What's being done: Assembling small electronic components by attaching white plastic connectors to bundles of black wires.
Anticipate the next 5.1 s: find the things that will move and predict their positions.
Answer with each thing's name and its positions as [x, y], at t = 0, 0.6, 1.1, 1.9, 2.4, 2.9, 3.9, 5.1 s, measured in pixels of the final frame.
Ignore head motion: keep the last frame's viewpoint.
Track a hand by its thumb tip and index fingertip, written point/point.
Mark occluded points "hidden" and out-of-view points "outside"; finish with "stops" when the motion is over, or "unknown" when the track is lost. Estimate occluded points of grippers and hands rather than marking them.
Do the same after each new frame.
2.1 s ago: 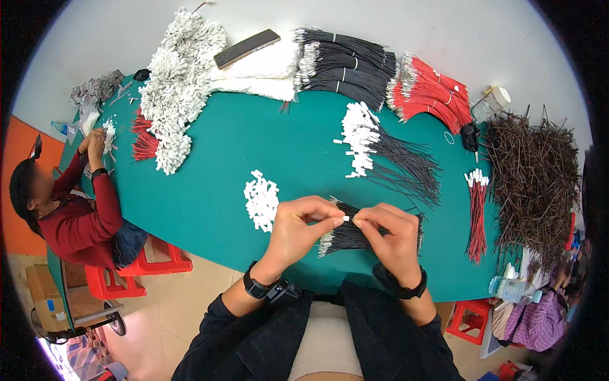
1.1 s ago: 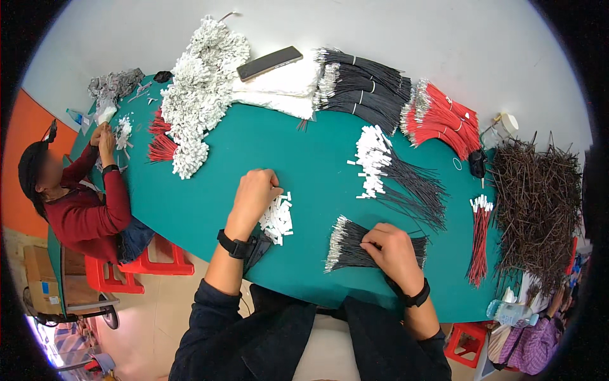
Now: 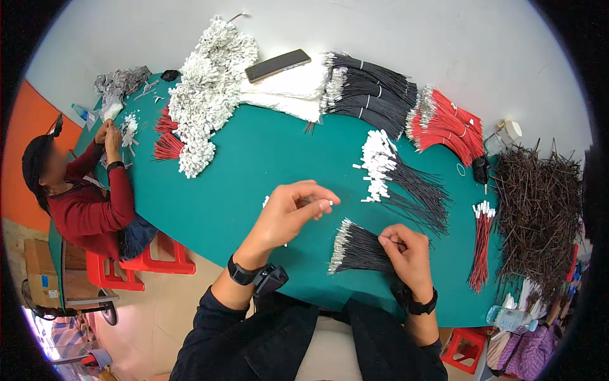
small white plastic connector: [330, 203] [331, 208] [332, 214] [335, 213] [357, 212] [358, 217] [358, 222] [353, 220]
thin black wire with metal terminal: hidden hidden hidden hidden [385, 227] [382, 226] [377, 225] [372, 230]
left hand: [328, 204]/[336, 199] [330, 208]/[338, 204] [331, 216]/[338, 211] [332, 215]/[340, 208] [352, 213]/[364, 204] [353, 216]/[361, 207] [354, 220]/[357, 215] [346, 213]/[352, 212]
right hand: [382, 239]/[385, 237] outside outside outside [395, 239]/[394, 227] [385, 231]/[389, 222] [383, 229]/[384, 223] [378, 230]/[381, 227]

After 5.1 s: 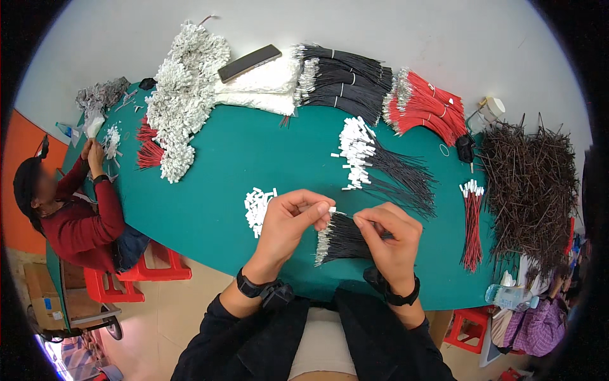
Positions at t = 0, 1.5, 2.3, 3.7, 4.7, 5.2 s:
left hand: [324, 204]/[330, 202] [333, 217]/[334, 214] [329, 212]/[332, 209] [322, 206]/[327, 195] [327, 214]/[331, 204] [327, 216]/[327, 202]

